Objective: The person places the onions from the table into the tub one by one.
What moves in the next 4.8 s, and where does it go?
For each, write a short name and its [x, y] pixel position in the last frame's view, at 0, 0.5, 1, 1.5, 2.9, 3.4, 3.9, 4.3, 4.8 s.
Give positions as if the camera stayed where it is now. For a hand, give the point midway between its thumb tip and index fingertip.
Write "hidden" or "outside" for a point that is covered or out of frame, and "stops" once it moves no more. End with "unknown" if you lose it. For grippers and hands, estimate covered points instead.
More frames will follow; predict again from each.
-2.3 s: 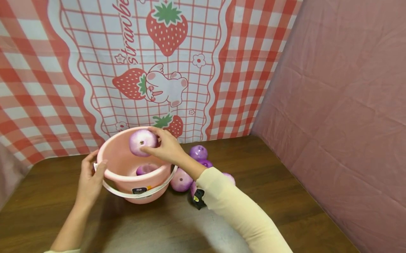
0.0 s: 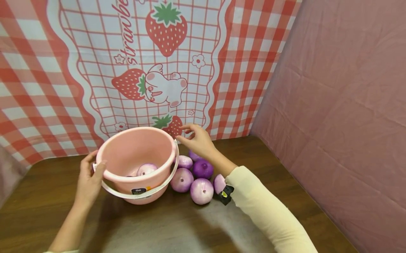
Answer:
pale purple onion: [221, 184] [221, 184] [221, 184] [221, 184] [224, 184] [224, 184] [226, 179] [226, 174] [224, 171]
right hand: [182, 132] [194, 139] [206, 147] [213, 156] [224, 177] [224, 178] [227, 173] [227, 168] [225, 163]

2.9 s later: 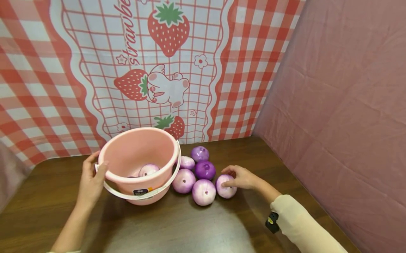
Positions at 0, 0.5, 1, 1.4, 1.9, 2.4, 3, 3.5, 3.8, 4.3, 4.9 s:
pale purple onion: [226, 186] [227, 186] [229, 181] [228, 176] [226, 172] [222, 168] [217, 162] [212, 159] [210, 156] [205, 152] [195, 149]
right hand: [226, 178] [226, 179] [229, 174] [229, 169] [227, 164] [223, 160] [218, 156] [214, 152] [212, 148] [207, 144] [198, 140]

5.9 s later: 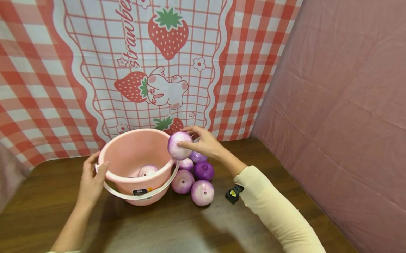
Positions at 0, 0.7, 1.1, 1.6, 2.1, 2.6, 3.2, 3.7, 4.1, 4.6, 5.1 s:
pale purple onion: [180, 145] [172, 145] [164, 146] [159, 147] [155, 148] [151, 148] [145, 148] [141, 147] [142, 148] stops
right hand: [184, 137] [176, 137] [168, 137] [163, 139] [159, 140] [155, 140] [148, 140] [145, 138] [145, 140] stops

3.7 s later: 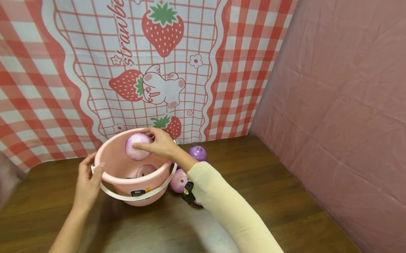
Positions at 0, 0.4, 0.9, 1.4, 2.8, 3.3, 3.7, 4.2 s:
pale purple onion: [138, 147] [139, 147] [140, 149] [139, 150] [147, 167] stops
right hand: [142, 138] [142, 139] [141, 141] [141, 143] [148, 136] [158, 133] [170, 132] [179, 134]

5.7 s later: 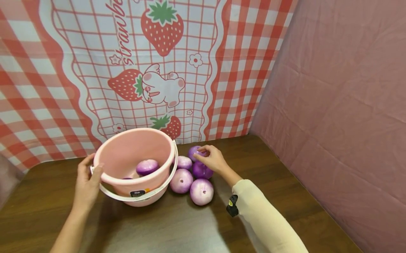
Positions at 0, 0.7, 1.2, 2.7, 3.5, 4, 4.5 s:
dark purple onion: [202, 170] [203, 169] [203, 169] [208, 160] [205, 155] [203, 151] [198, 146]
right hand: [200, 153] [206, 163] [206, 165] [210, 154] [209, 150] [206, 146] [202, 141]

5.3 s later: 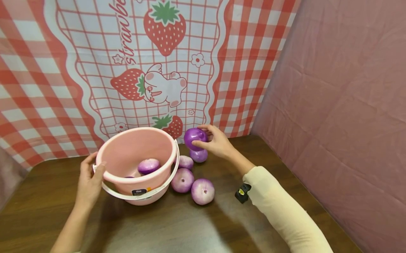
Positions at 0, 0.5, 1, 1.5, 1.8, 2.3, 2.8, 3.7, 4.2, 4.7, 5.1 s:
dark purple onion: [195, 139] [189, 135] [181, 132] [171, 131] [164, 132] [154, 136] [147, 139] [139, 140] stops
right hand: [198, 135] [192, 130] [185, 128] [175, 126] [168, 128] [159, 131] [151, 134] [143, 135] stops

